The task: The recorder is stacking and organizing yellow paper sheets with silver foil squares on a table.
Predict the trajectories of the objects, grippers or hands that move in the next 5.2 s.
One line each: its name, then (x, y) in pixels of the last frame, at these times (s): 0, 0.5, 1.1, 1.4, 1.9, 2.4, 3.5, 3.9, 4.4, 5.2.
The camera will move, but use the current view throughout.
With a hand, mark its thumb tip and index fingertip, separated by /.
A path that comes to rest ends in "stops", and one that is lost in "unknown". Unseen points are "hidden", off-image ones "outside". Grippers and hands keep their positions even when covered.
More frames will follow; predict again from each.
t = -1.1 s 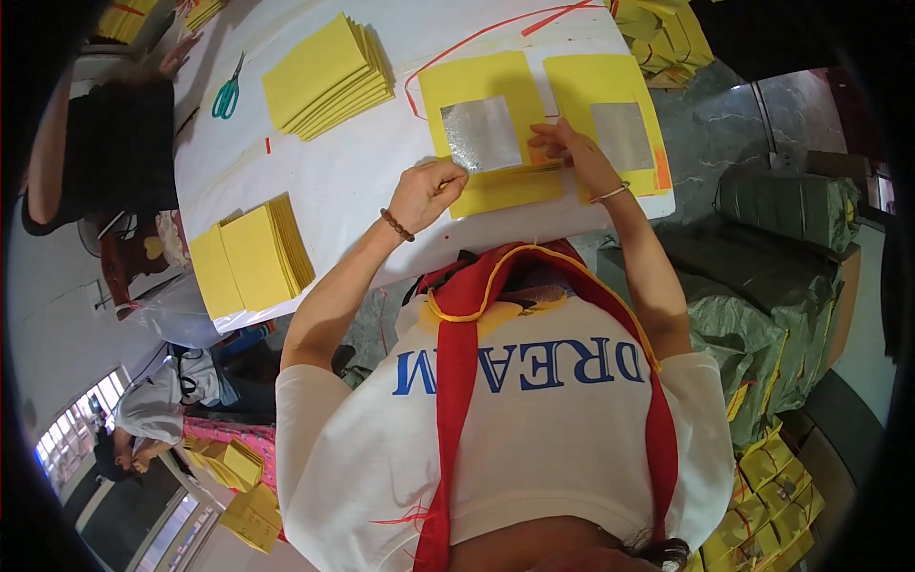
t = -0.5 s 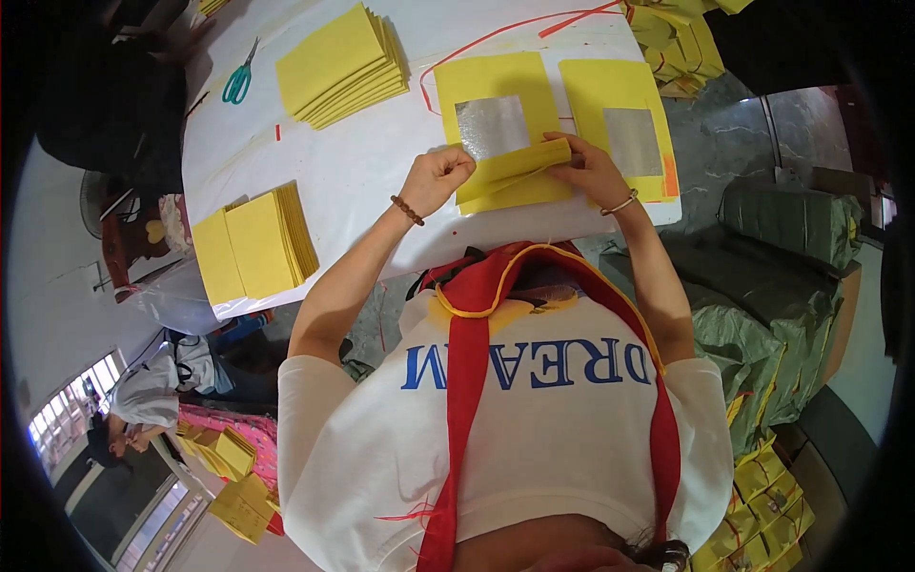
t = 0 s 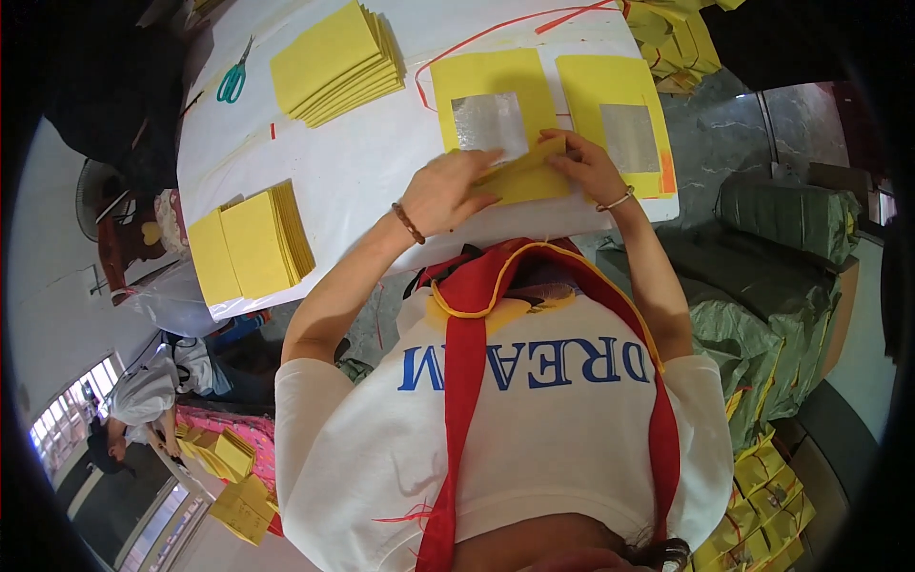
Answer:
bunch of yellow paper sheets with silver foil: (495, 123) (496, 124) (496, 119) (495, 119) (494, 120) (497, 113) (498, 153) (498, 154) (501, 152) (490, 145)
left hand: (485, 182)/(495, 166) (489, 213)/(505, 183) (484, 180)/(486, 174) (481, 180)/(482, 176) (481, 183)/(484, 181) (481, 194)/(483, 148) (465, 174)/(458, 160) (469, 173)/(444, 136) (464, 161)/(437, 115) (490, 194)/(498, 156)
right hand: (548, 163)/(541, 134) (549, 157)/(545, 148) (552, 151)/(546, 146) (562, 132)/(547, 138) (571, 134)/(548, 138) (549, 158)/(547, 145) (544, 178)/(554, 139) (545, 171)/(546, 147) (545, 168)/(546, 148) (494, 199)/(505, 156)

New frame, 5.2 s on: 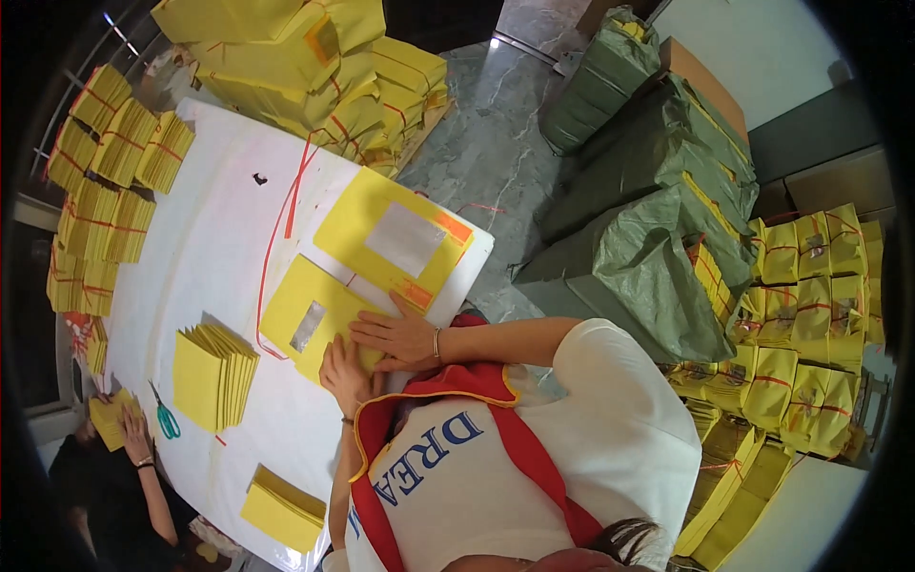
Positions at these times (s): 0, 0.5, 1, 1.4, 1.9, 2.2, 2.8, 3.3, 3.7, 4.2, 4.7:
bunch of yellow paper sheets with silver foil: (340, 339) (337, 339) (338, 339) (302, 358) (166, 453) (165, 404) (205, 376) (205, 368) (205, 366) (198, 367) (198, 367)
left hand: (374, 365)/(351, 340) (371, 365)/(354, 343) (350, 366)/(345, 342) (286, 402)/(276, 381) (191, 485)/(175, 477) (184, 437)/(167, 420) (226, 386)/(214, 365) (226, 393)/(208, 374) (236, 390)/(208, 373) (244, 376)/(216, 356) (369, 377)/(346, 351)
right hand: (377, 369)/(355, 337) (373, 368)/(353, 333) (375, 345)/(353, 300) (384, 359)/(360, 319) (392, 361)/(366, 335) (397, 351)/(371, 328) (398, 348)/(373, 326) (385, 363)/(361, 340) stops

